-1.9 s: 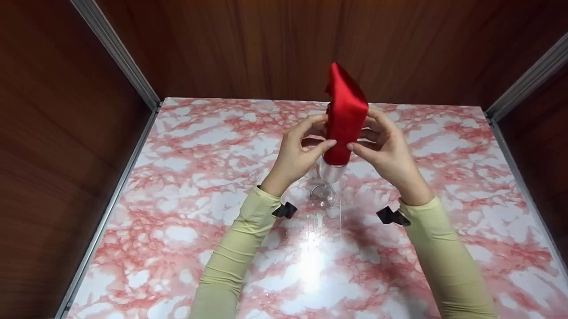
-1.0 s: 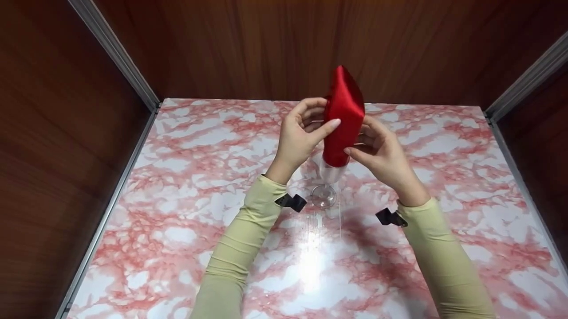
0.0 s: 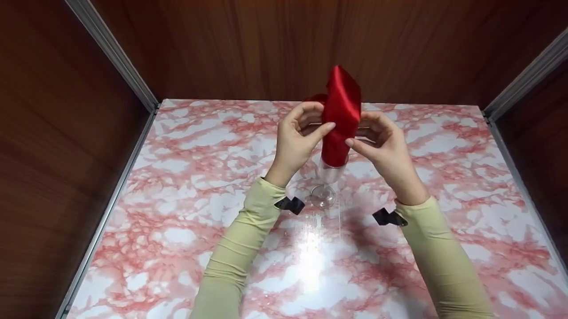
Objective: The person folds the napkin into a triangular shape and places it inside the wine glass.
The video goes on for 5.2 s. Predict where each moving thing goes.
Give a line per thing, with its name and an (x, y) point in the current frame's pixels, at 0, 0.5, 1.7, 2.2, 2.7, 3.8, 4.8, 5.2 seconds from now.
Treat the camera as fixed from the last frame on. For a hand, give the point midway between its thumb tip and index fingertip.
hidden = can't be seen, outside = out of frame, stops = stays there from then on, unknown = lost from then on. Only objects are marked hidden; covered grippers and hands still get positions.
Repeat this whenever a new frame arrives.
left hand: (333, 115) (333, 123) (333, 130) (335, 125) (333, 128) (333, 128) (334, 120) (334, 118)
right hand: (355, 126) (353, 132) (356, 131) (356, 133) (354, 136) (346, 148) (356, 137) (363, 125)

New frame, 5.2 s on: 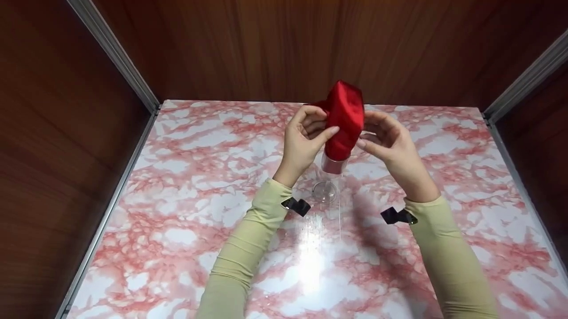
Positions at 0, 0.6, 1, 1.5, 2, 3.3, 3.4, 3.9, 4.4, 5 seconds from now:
red satin napkin: (343, 121) (346, 119) (347, 119) (346, 119) (348, 121) (349, 133) (348, 138) (341, 154) (340, 158) (338, 158)
left hand: (335, 120) (334, 118) (336, 117) (336, 116) (328, 108) (334, 112) (333, 112) (334, 114) (330, 117) (333, 119)
right hand: (363, 126) (378, 98) (372, 96) (371, 98) (375, 100) (379, 131) (376, 137) (361, 175) (359, 179) (360, 168)

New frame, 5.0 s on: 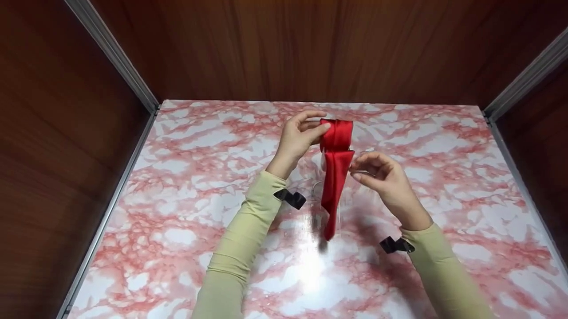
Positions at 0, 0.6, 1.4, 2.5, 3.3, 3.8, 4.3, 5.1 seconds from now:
left hand: (332, 118) (333, 125) (329, 127) (328, 129) (314, 138) (320, 143) (321, 152) (317, 156)
right hand: (359, 167) (357, 157) (355, 162) (358, 156) (358, 150) (355, 155) (354, 146) (356, 144)

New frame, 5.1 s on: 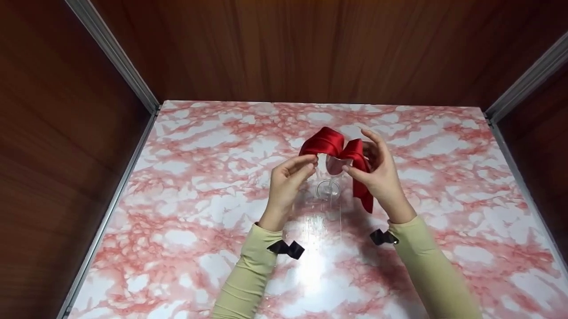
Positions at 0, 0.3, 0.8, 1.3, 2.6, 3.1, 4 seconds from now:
red satin napkin: (339, 150) (339, 149) (338, 145) (338, 138) (341, 136) stops
clear wine glass: (334, 171) (333, 171) (335, 166) (335, 160) (339, 157) stops
left hand: (318, 158) (323, 157) (326, 153) (326, 147) (340, 144) (340, 143) (332, 155)
right hand: (357, 146) (357, 146) (357, 139) (356, 131) (357, 135) (360, 132) (382, 142)

